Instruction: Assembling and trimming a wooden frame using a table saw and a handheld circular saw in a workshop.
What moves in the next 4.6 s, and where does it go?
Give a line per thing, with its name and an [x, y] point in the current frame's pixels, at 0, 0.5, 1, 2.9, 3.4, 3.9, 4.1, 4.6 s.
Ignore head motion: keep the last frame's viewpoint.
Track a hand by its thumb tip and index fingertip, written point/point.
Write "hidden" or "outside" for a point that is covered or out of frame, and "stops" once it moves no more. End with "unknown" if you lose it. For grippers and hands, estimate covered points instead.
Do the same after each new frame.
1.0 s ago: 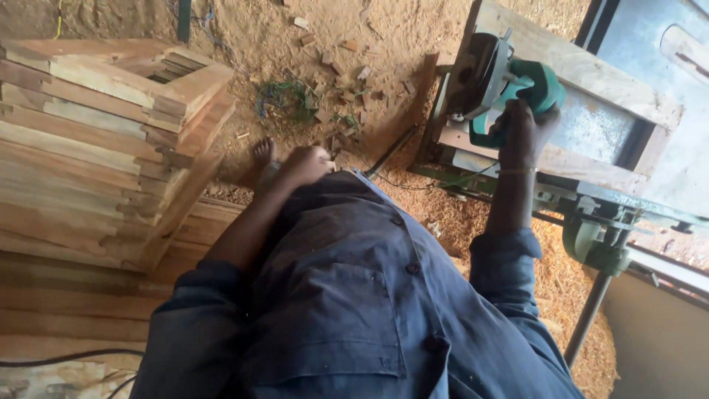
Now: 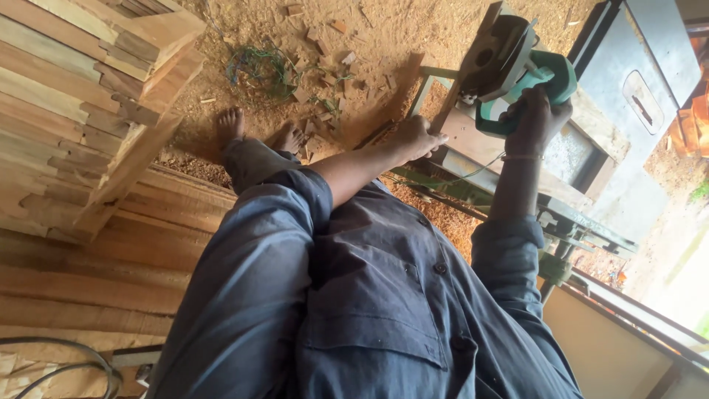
teal handheld circular saw: [515, 75] [519, 58] [531, 42] hidden [646, 56] [471, 115] [417, 22] outside
left hand: [446, 137]/[435, 145] [446, 137]/[435, 141] [444, 135]/[432, 140] outside outside outside outside [543, 60]/[535, 107]
right hand: [534, 86]/[537, 86] [541, 70]/[545, 71] [551, 45]/[556, 47] unknown

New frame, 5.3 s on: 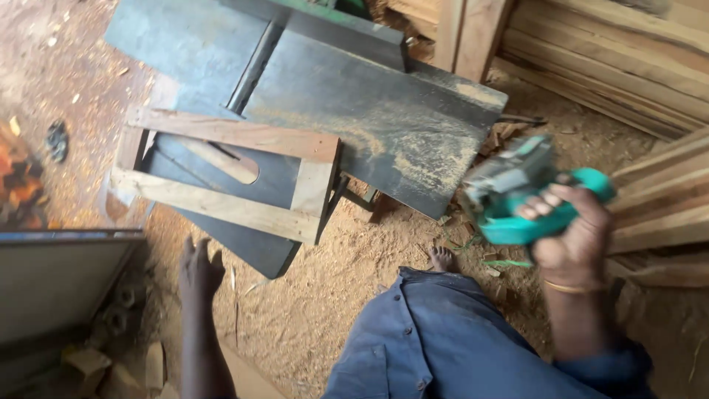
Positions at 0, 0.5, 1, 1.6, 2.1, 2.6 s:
teal handheld circular saw: [530, 194] [402, 153] [406, 142] [406, 142] [406, 142] hidden
rectangular wooden frame: [227, 174] [227, 174] [227, 174] [233, 154] [258, 161] [259, 177]
left hand: [221, 253]/[210, 239] outside unknown
right hand: [563, 190]/[565, 190] [450, 134]/[452, 139] [474, 150]/[458, 158] [333, 216]/[345, 210] [325, 192]/[371, 179] [330, 208]/[378, 212]

